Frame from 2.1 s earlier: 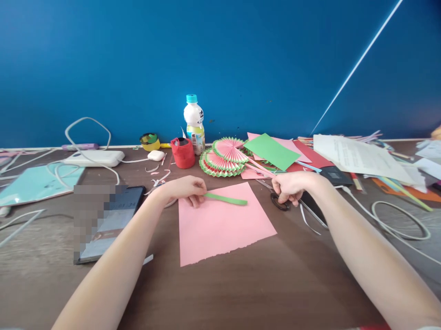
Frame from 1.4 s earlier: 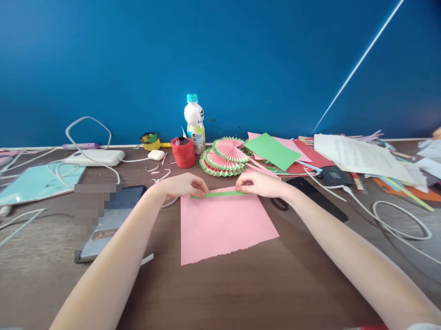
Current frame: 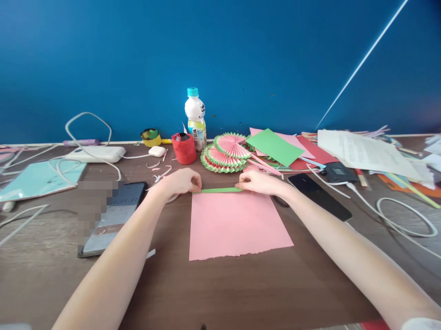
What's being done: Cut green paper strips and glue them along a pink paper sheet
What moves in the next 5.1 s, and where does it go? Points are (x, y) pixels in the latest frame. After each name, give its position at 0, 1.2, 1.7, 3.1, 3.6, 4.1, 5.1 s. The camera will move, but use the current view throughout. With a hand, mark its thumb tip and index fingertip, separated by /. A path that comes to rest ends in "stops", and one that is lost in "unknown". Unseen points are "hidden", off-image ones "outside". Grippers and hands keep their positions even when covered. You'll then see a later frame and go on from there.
long green paper strip: (218, 191) (217, 191) (217, 191) (220, 190) (229, 190) (232, 190) (223, 190)
left hand: (199, 192)/(199, 192) (194, 192)/(194, 191) (193, 193)/(192, 191) (207, 188)/(212, 189) (218, 191)/(223, 194) (219, 192)/(225, 194) (214, 190)/(201, 194)
right hand: (238, 187)/(248, 189) (238, 187)/(246, 189) (238, 187)/(246, 190) (238, 187)/(246, 188) (245, 184)/(259, 184) (242, 188)/(260, 187) (233, 188)/(250, 190)

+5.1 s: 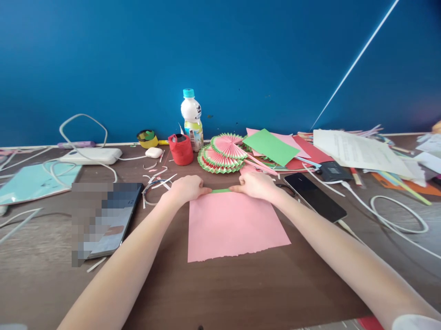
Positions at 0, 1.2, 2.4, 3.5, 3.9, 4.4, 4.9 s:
green paper sheet: (271, 147) (263, 143) (218, 149) (195, 149) (195, 150) (192, 157) (207, 172)
black-handled scissors: (275, 200) (275, 200) (275, 200) (273, 180) (271, 183) (257, 167) (251, 165)
left hand: (211, 190)/(197, 195) (186, 175)/(179, 181) (196, 146)/(196, 140) (174, 140)/(174, 136) (174, 141)/(174, 137) (171, 145)/(171, 141) (190, 155)/(190, 154)
right hand: (230, 188)/(246, 191) (270, 158)/(267, 144) (243, 151)/(230, 150) (287, 188)/(273, 184) (265, 198)/(278, 192) (263, 176)/(258, 176) (251, 176)/(246, 171)

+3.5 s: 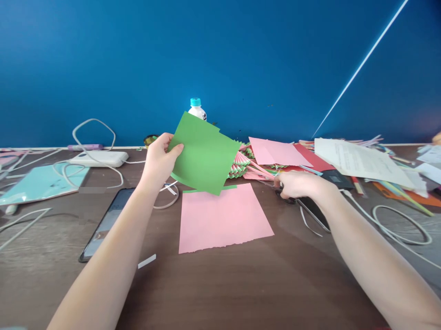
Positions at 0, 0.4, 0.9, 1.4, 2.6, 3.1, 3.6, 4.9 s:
green paper sheet: (203, 155) (203, 156) (199, 163) (213, 178) (218, 184) (218, 184) (214, 187) (202, 201)
black-handled scissors: (277, 187) (275, 190) (262, 174) (257, 172) (256, 172) (256, 173) (253, 174) (254, 190)
left hand: (183, 146)/(183, 143) (183, 147)/(183, 143) (180, 150)/(180, 147) (197, 161)/(197, 159) (208, 167)/(204, 165) (209, 166)/(204, 164) (206, 165)/(203, 164) (198, 176)/(197, 177)
right hand: (290, 195)/(276, 191) (269, 204)/(281, 199) (267, 183)/(263, 182) (256, 182)/(251, 177) (251, 184)/(247, 177) (251, 184)/(249, 177) (252, 183)/(249, 180) (259, 202)/(256, 199)

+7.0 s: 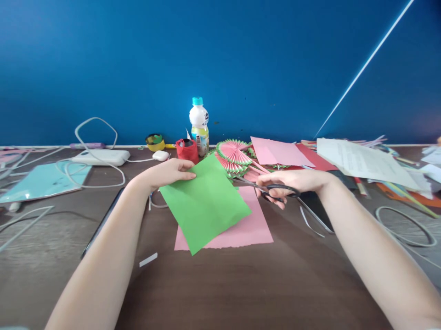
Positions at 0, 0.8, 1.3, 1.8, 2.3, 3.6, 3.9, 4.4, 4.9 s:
green paper sheet: (205, 202) (214, 223) (214, 227) (214, 232) (213, 233) (217, 201) (209, 196) (210, 171) (253, 145)
black-handled scissors: (260, 188) (260, 199) (260, 201) (261, 206) (261, 206) (295, 165) stops
short green paper strip: hidden (244, 210) (244, 210) (244, 210) (244, 210) hidden (244, 171) hidden hidden
left hand: (200, 178)/(197, 179) (212, 192)/(205, 195) (212, 194)/(210, 198) (212, 198)/(210, 201) (212, 197)/(211, 201) (211, 174)/(206, 177) (204, 169)/(200, 171) (200, 157)/(202, 155) (182, 168)/(177, 175)
right hand: (265, 196)/(261, 198) (269, 212)/(263, 206) (271, 216)/(264, 209) (271, 220)/(264, 213) (274, 223)/(265, 213) (243, 170)/(238, 173) (246, 169)/(246, 176) (244, 170)/(240, 175) (278, 147)/(276, 150)

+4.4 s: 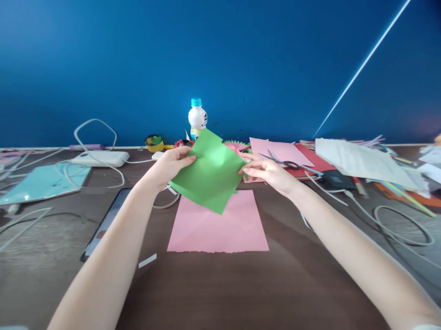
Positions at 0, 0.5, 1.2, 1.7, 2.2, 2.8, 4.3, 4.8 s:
green paper sheet: (209, 172) (252, 146) (253, 155) stops
thin white tape roll: (165, 196) (165, 196) (200, 170) (223, 171) (221, 179) (228, 175) (227, 177) (223, 179)
left hand: (200, 158)/(201, 156) (181, 169)/(177, 176) (201, 176)/(201, 178) (210, 175)/(212, 179) (220, 179)/(220, 184) (229, 185)/(239, 169) (232, 184)/(236, 164) (228, 179)/(230, 191)
right hand: (243, 170)/(239, 175) (277, 147)/(275, 151) (271, 145)/(269, 151) (248, 161)/(244, 164) (249, 168)/(242, 170) (239, 172)/(231, 167) (238, 172)/(237, 170) (236, 173)/(241, 173)

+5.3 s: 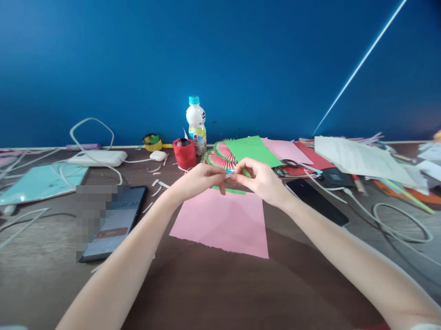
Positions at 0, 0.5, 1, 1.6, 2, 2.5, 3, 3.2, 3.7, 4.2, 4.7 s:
thin white tape roll: (222, 178) (217, 180) (207, 178) (204, 184) (200, 189) (191, 183) stops
short green paper strip: hidden hidden hidden hidden hidden hidden (231, 215) (231, 215) (232, 218) (230, 215) (228, 178)
left hand: (226, 178)/(227, 192) (225, 178)/(218, 189) (209, 176)/(208, 187) (232, 175)/(230, 179) (231, 163)/(226, 169) (237, 169)/(238, 173) (234, 168)/(233, 173) (227, 167)/(224, 170) (221, 170)/(220, 174) (217, 177)/(218, 182) (223, 177)/(220, 186)
right hand: (230, 175)/(236, 177) (232, 176)/(237, 180) (235, 171)/(240, 173) (232, 174)/(234, 175) (241, 165)/(235, 150) (236, 170)/(226, 160) (235, 170)/(227, 165) (232, 186)/(228, 185) (233, 213)/(233, 209) (233, 211)/(233, 209) (231, 180)/(237, 180)

